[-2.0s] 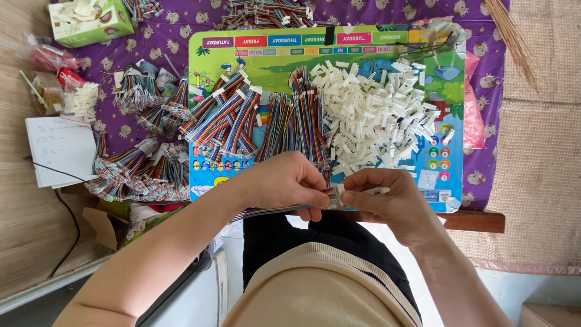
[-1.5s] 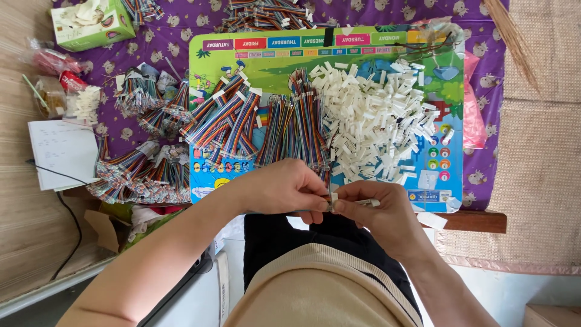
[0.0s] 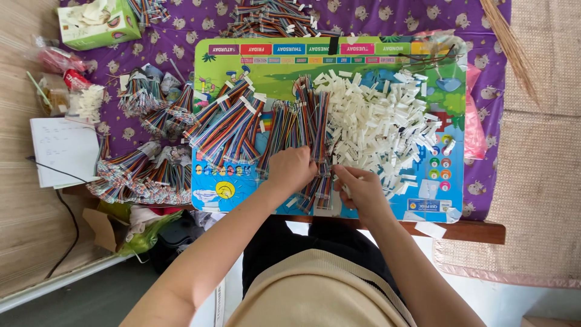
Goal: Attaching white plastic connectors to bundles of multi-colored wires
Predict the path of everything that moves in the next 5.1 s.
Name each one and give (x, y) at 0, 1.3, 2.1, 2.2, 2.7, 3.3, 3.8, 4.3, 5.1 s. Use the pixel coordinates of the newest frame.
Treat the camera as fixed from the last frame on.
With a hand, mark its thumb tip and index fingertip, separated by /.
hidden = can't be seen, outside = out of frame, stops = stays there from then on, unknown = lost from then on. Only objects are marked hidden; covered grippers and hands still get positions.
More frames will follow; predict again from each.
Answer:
multi-colored wire bundle: (323, 163) (348, 136) (314, 199) (317, 208) (312, 212) (303, 215) (302, 213) (297, 212) (279, 209)
handful of white plastic connectors: hidden (360, 210) (390, 201) (392, 185) (379, 202) (368, 195) (363, 214) (371, 211) (378, 213)
left hand: (315, 163)/(304, 166) (344, 184)/(349, 169) (345, 174)/(345, 182) (353, 184)/(352, 193) (346, 192)/(349, 196) (336, 207)/(341, 208) (335, 204)/(337, 206) (334, 204)/(338, 207) (324, 212)/(326, 217)
right hand: (336, 164)/(335, 169) (337, 189)/(332, 197) (367, 169)/(353, 176) (345, 171)/(339, 167) (356, 163)/(348, 189) (359, 181)/(348, 169) (346, 183)/(340, 186) (344, 198)/(337, 187) (345, 210)/(337, 193)

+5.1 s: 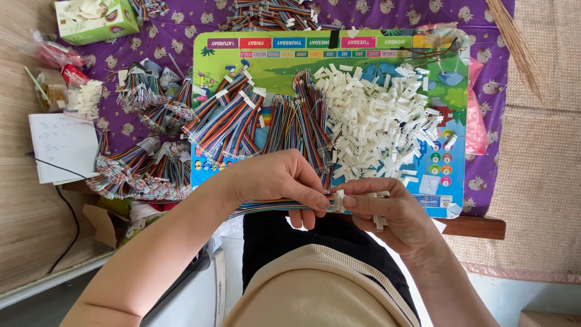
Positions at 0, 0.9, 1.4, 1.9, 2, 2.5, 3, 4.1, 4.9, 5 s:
multi-colored wire bundle: (280, 205) (277, 205) (280, 202) (280, 204) (280, 204) (280, 205) (276, 206) (290, 198) (297, 194) (300, 195)
handful of white plastic connectors: (379, 209) (370, 198) (376, 203) (375, 205) (376, 205) (374, 206) (371, 201) (367, 203) (374, 202) (376, 202)
left hand: (325, 208)/(327, 213) (321, 211)/(324, 213) (326, 208)/(329, 210) (324, 211)/(325, 218) (324, 210)/(325, 217) (326, 212)/(327, 218) (323, 209)/(326, 214) (318, 182)/(320, 190) (329, 189)/(329, 191) (328, 184)/(328, 188)
right hand: (346, 206)/(338, 189) (338, 205)/(336, 195) (341, 205)/(338, 195) (345, 209)/(340, 197) (345, 210)/(340, 197) (346, 210)/(340, 199) (338, 209)/(337, 199) (333, 201)/(333, 195) (342, 201)/(336, 190) (345, 201)/(339, 191)

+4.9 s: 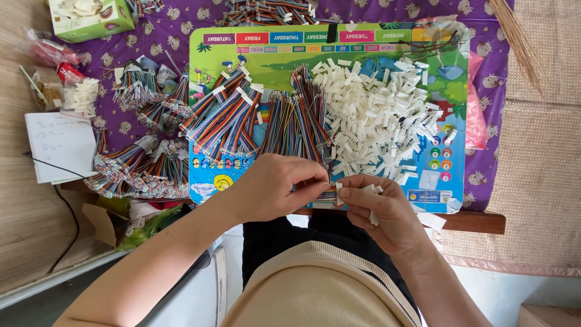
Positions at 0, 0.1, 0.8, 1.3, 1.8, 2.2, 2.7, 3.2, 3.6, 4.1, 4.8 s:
multi-colored wire bundle: (295, 191) (298, 192) (294, 200) (296, 193) (240, 132) (233, 125) hidden hidden hidden hidden hidden
multi-colored wire bundle: hidden hidden hidden hidden hidden hidden (309, 141) (325, 128) (315, 146) (312, 201) (299, 204)
handful of white plastic connectors: (373, 198) (375, 198) (368, 200) (365, 199) hidden hidden hidden (352, 212) (352, 199) (359, 191) (372, 176)
white plastic connector: (339, 193) (340, 193) (335, 201) (334, 193) (273, 111) (257, 91) hidden hidden hidden hidden hidden
left hand: (327, 185)/(327, 187) (326, 180)/(326, 184) (328, 190)/(329, 184) (324, 199)/(315, 206) (266, 121)/(267, 129) (301, 164)/(303, 162) (302, 162)/(304, 161) (322, 150)/(321, 154) (328, 155)/(335, 159) (344, 178)/(345, 180) (335, 181)/(341, 183)
right hand: (341, 197)/(334, 186) (343, 197)/(337, 187) (335, 205)/(330, 195) (333, 198)/(336, 189) (344, 158)/(336, 182) (311, 162)/(321, 164) (312, 165)/(313, 168) (326, 183)/(317, 192) (322, 197)/(319, 206) (344, 151)/(336, 164) (330, 158)/(327, 167)

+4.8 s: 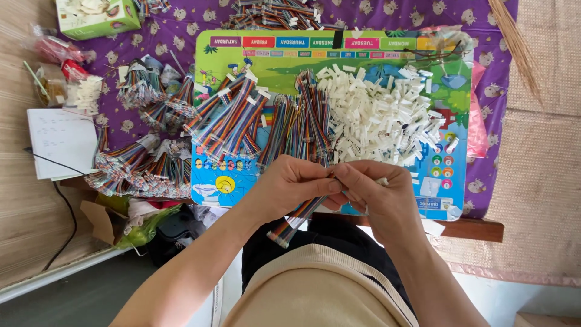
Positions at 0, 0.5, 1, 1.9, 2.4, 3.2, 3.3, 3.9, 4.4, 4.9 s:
multi-colored wire bundle: (306, 209) (307, 209) (309, 209) (299, 220) (294, 219) (292, 212) (291, 211) (274, 217) stops
handful of white plastic connectors: (379, 183) (368, 208) (367, 214) (358, 213) (351, 212) (361, 203) (363, 201) (374, 205) (369, 201) (365, 197)
white plastic connector: hidden hidden hidden (339, 194) (331, 189) (329, 198) (330, 202) (335, 207) (333, 204) (331, 201)
left hand: (342, 187)/(348, 189) (339, 183)/(346, 184) (339, 186)/(347, 185) (332, 209)/(339, 207) (326, 201)/(332, 201) (326, 211)/(331, 209) (326, 214)/(330, 213) (321, 220)/(323, 223) (320, 217)/(324, 216) (319, 218)/(327, 215)
right hand: (337, 164)/(334, 173) (349, 162)/(345, 183) (353, 166)/(350, 192) (341, 185)/(337, 175) (338, 184)/(326, 176) (334, 203)/(328, 193) (333, 207)/(327, 196) (343, 215)/(336, 200) (340, 212)/(334, 200) (337, 208)/(333, 198)

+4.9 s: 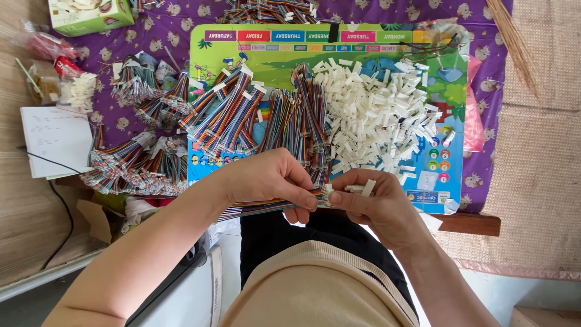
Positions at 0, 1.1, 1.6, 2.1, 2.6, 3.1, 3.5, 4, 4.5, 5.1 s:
multi-colored wire bundle: (270, 206) (272, 205) (283, 203) (288, 190) (288, 189) (291, 185) (291, 181) stops
white plastic connector: (328, 193) (327, 193) (327, 189) (326, 188) (327, 190) (328, 187) (331, 183) stops
left hand: (316, 209)/(323, 207) (320, 201)/(317, 211) (318, 185)/(313, 200) (321, 180)/(317, 192) (311, 183)/(311, 195) (323, 188)/(320, 195) (315, 182)/(308, 184) (314, 183)/(313, 183) (314, 179)/(314, 190) (318, 181)/(315, 189)
right hand: (333, 200)/(330, 190) (328, 199)/(326, 191) (329, 194)/(327, 186) (326, 192)/(325, 184) (327, 194)/(326, 187) (328, 191)/(328, 184) (331, 188)/(329, 181) (333, 190)/(330, 181) (332, 191)/(328, 181) (332, 186)/(331, 179)

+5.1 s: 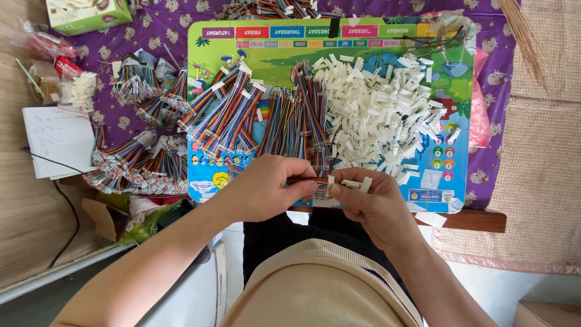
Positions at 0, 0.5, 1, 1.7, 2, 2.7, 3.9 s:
multi-colored wire bundle: (286, 183) (283, 184) (282, 182) (279, 175) (264, 152) (235, 82) hidden
multi-colored wire bundle: hidden hidden hidden hidden hidden (330, 122) (304, 154)
handful of white plastic connectors: (359, 184) (356, 185) (354, 184) (359, 176) (353, 161) hidden hidden
white plastic connector: (330, 185) (329, 184) (325, 180) (331, 178) (312, 145) (277, 67) hidden
left hand: (315, 185)/(313, 192) (319, 184)/(321, 192) (315, 183)/(312, 191) (316, 176)/(309, 181) (297, 146)/(293, 155) (318, 121)/(322, 123) (333, 111)/(335, 123)
right hand: (331, 189)/(329, 181) (330, 187)/(329, 180) (323, 184)/(326, 178) (332, 185)/(330, 176) (325, 159)/(326, 160) (344, 120)/(344, 121) (346, 160)/(336, 171)

